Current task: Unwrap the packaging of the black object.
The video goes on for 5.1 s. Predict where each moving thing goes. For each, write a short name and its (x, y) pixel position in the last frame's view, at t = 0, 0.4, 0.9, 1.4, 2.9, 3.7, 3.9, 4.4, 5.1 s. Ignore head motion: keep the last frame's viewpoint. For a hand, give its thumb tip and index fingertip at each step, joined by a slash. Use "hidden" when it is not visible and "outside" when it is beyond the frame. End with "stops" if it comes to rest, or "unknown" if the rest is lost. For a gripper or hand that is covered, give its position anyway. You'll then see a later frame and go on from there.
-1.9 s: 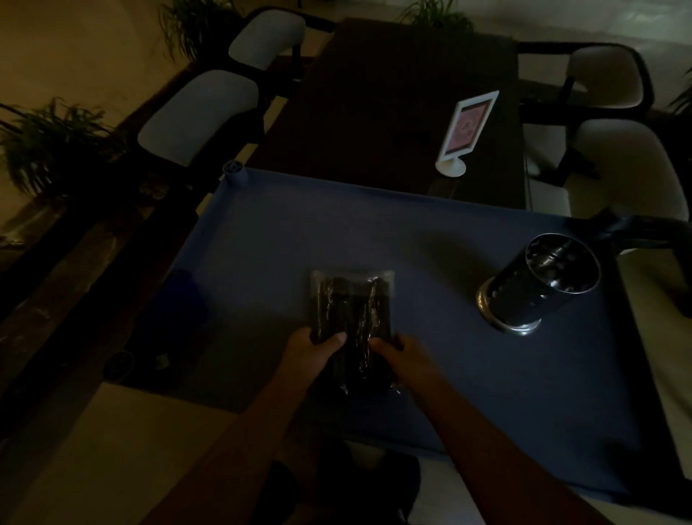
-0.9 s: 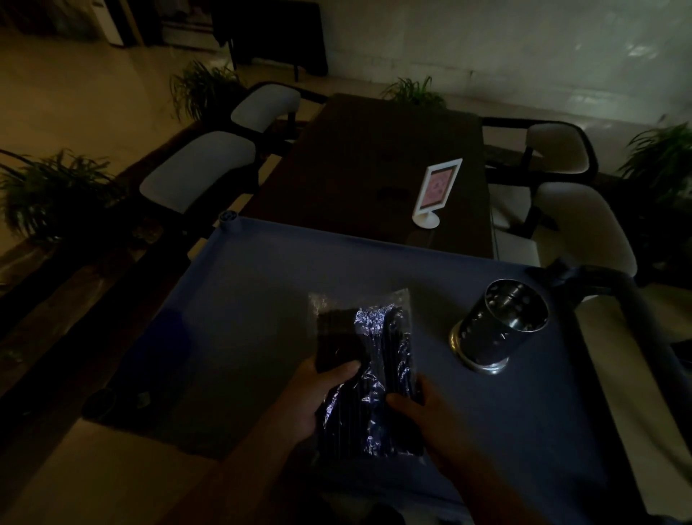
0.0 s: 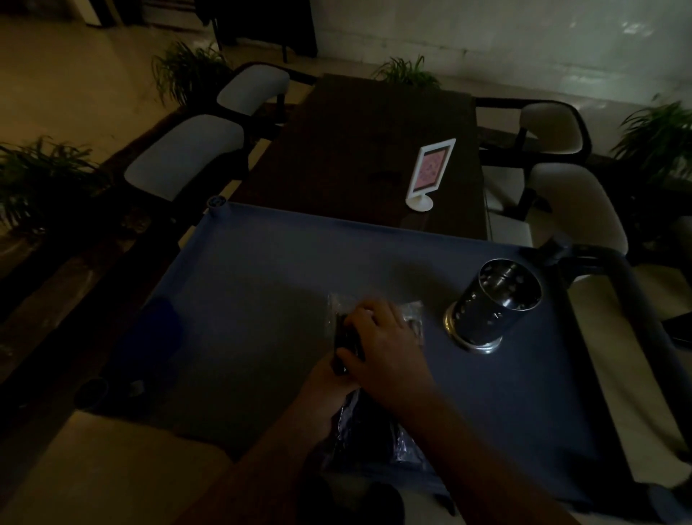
clear plastic bag: (374, 395) (372, 396) (373, 400) (377, 400) (387, 414) (388, 405) (387, 407) (388, 417) (401, 426)
bundle of black straws: (371, 406) (367, 413) (368, 416) (370, 416) (378, 425) (384, 430) (383, 433) (381, 443) (394, 454)
right hand: (342, 351)/(349, 322) (337, 339)/(340, 308) (338, 329)/(344, 319) (342, 331)/(350, 328) (380, 313)/(382, 314) (385, 300)/(390, 307) (386, 299)/(390, 305) (391, 298)/(398, 304) (398, 294)/(396, 294)

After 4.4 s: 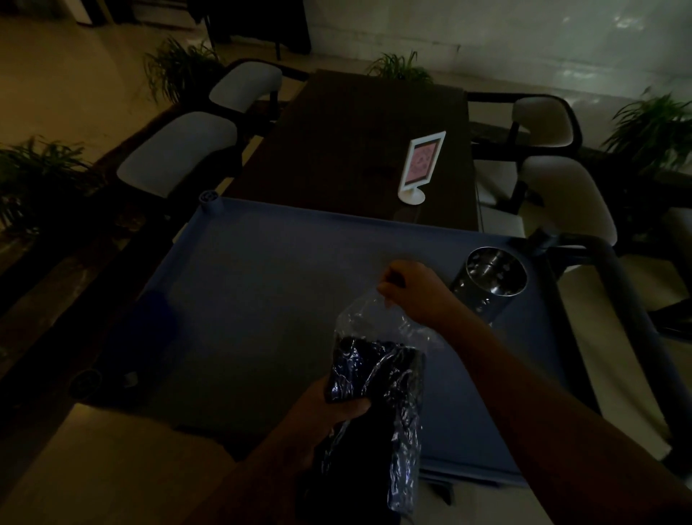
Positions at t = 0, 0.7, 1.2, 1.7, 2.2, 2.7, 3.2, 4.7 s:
clear plastic bag: (376, 401) (390, 409) (392, 386) (384, 375) (385, 368) (383, 361) (388, 346) (483, 318)
bundle of black straws: (370, 425) (382, 436) (386, 419) (379, 408) (383, 401) (377, 395) (385, 375) (479, 329)
left hand: (371, 408)/(366, 384) (379, 425)/(378, 398) (379, 425)/(377, 392) (372, 421)/(370, 383) (380, 413)/(373, 381) (376, 403)/(369, 373) (376, 365)/(379, 351) (452, 297)/(459, 302)
right hand: (380, 285)/(385, 291) (386, 282)/(385, 282) (390, 269)/(392, 268) (406, 283)/(404, 285) (405, 280)/(405, 284) (420, 271)/(423, 253) (444, 380)/(448, 345) (517, 329)/(510, 299)

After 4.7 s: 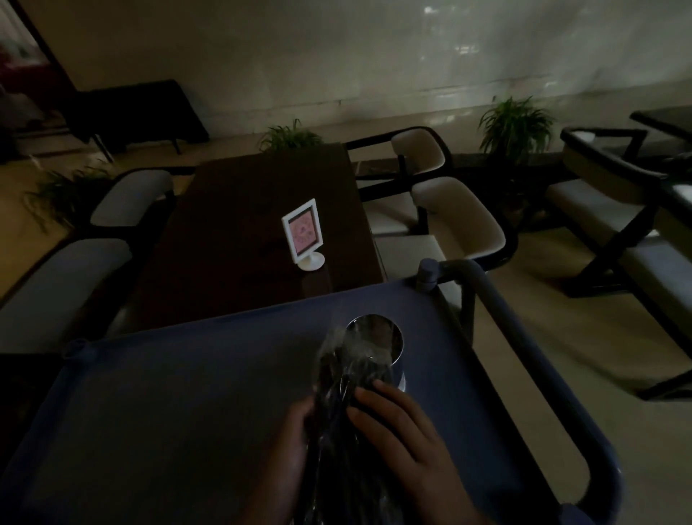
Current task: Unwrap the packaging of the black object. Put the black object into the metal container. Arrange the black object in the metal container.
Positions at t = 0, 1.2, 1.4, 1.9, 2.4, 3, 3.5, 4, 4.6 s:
clear plastic bag: (348, 422) (373, 338) (376, 308) (369, 306) (370, 300) (360, 268) (360, 254) (326, 222) (167, 307)
bundle of black straws: (346, 438) (374, 344) (374, 319) (369, 326) (364, 331) stops
left hand: (325, 397)/(337, 398) (349, 324)/(364, 334) (347, 315)/(368, 316) (346, 313)/(358, 294) (345, 320)/(348, 309) (323, 270)/(326, 267) (321, 252)/(324, 249) (254, 194)/(260, 206) (92, 356)/(121, 366)
right hand: (363, 443)/(352, 404) (365, 359)/(366, 324) (372, 343)/(375, 332) (378, 333)/(379, 310) (401, 323)/(402, 311) (417, 258)/(410, 265) (419, 231)/(419, 249) (416, 157)/(408, 184) (265, 319)/(250, 345)

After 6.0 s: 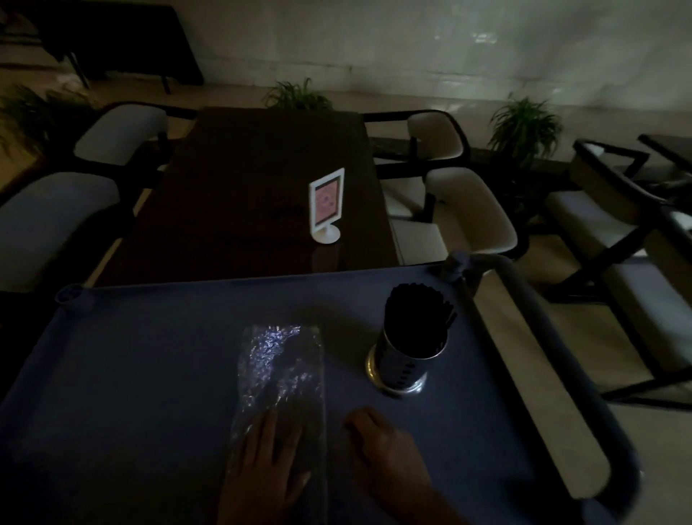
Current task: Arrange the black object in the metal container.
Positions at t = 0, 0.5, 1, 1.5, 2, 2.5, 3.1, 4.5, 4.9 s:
clear plastic bag: (279, 411) (286, 404) (287, 385) stops
bundle of black straws: (416, 319) (416, 319) (431, 319) (438, 320) (442, 321) (456, 314) (486, 297) (453, 313) (455, 300)
left hand: (312, 472)/(296, 452) (311, 433)/(302, 412) (399, 312)/(389, 284) (418, 310)/(422, 280) (419, 311)/(420, 278) (421, 310)/(424, 280) (415, 293)/(423, 269) (452, 283)/(460, 296) (438, 320)/(434, 285)
right hand: (342, 435)/(343, 425) (437, 371)/(435, 366) (439, 325)/(446, 304) (420, 318)/(418, 304) (436, 302)/(439, 302) (488, 252)/(475, 259) (566, 234)/(554, 237) (495, 303)/(489, 296) (431, 299)/(442, 256)

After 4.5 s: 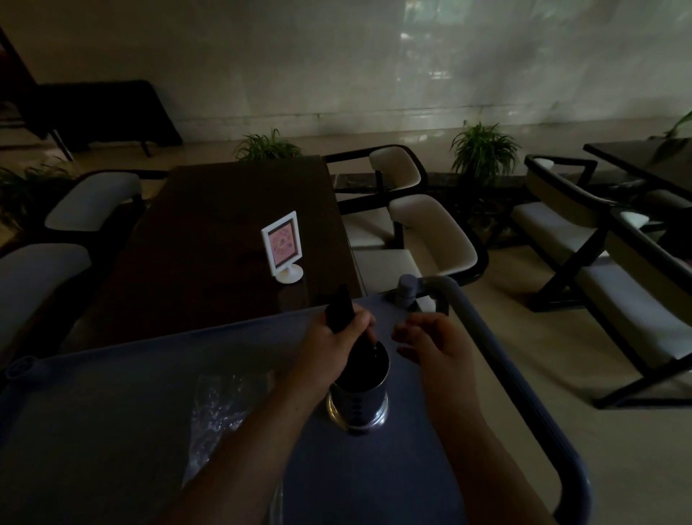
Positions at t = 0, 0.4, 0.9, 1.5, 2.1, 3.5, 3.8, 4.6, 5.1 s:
bundle of black straws: (355, 344) (360, 332) (355, 337) (347, 350) (351, 349) (352, 349) (344, 344) (322, 322) (326, 315)
left hand: (368, 314)/(375, 325) (368, 350)/(364, 316) (385, 348)/(385, 316) (307, 333)/(317, 319) (355, 356)/(333, 334) (335, 323)/(336, 322) (316, 289)/(321, 284) (271, 250)/(281, 250) (253, 268)/(271, 268)
right hand: (411, 327)/(405, 321) (339, 333)/(348, 290) (362, 328)/(364, 324) (358, 366)/(364, 362) (401, 338)/(397, 337) (390, 351)/(384, 345) (398, 343)/(393, 338) (380, 334)/(375, 339) (371, 302)/(332, 300)

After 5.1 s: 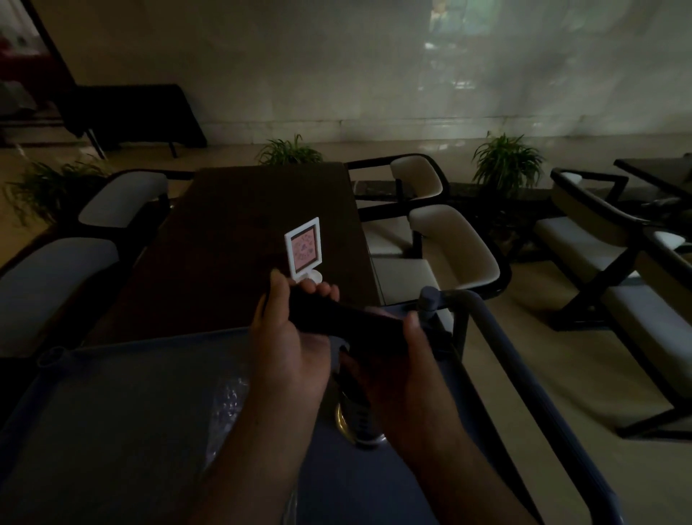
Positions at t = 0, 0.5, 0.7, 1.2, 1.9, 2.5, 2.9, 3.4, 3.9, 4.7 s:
clear plastic bag: (227, 424) (227, 424) (227, 424) (227, 424) (227, 424) (227, 424) (227, 424) (227, 424) (227, 424) outside
bundle of black straws: (357, 328) (393, 345) (385, 355) (370, 361) (367, 362) (365, 364) (361, 365) (356, 370) (363, 374) (357, 384)
left hand: (285, 276)/(303, 277) (317, 326)/(329, 325) (294, 327)/(300, 330) (303, 333)/(307, 336) (299, 349)/(301, 352) (299, 355)/(302, 359) (302, 365)/(307, 366) (300, 382)/(311, 381) (327, 390)/(345, 384) (241, 427)/(249, 420)
right hand: (402, 317)/(361, 312) (443, 298)/(436, 293) (431, 304)/(427, 299) (381, 320)/(379, 304) (367, 357)/(399, 316) (373, 316)/(372, 319) (374, 330)/(368, 335) (371, 333)/(365, 346) (381, 335)/(372, 358) (372, 364)/(373, 347)

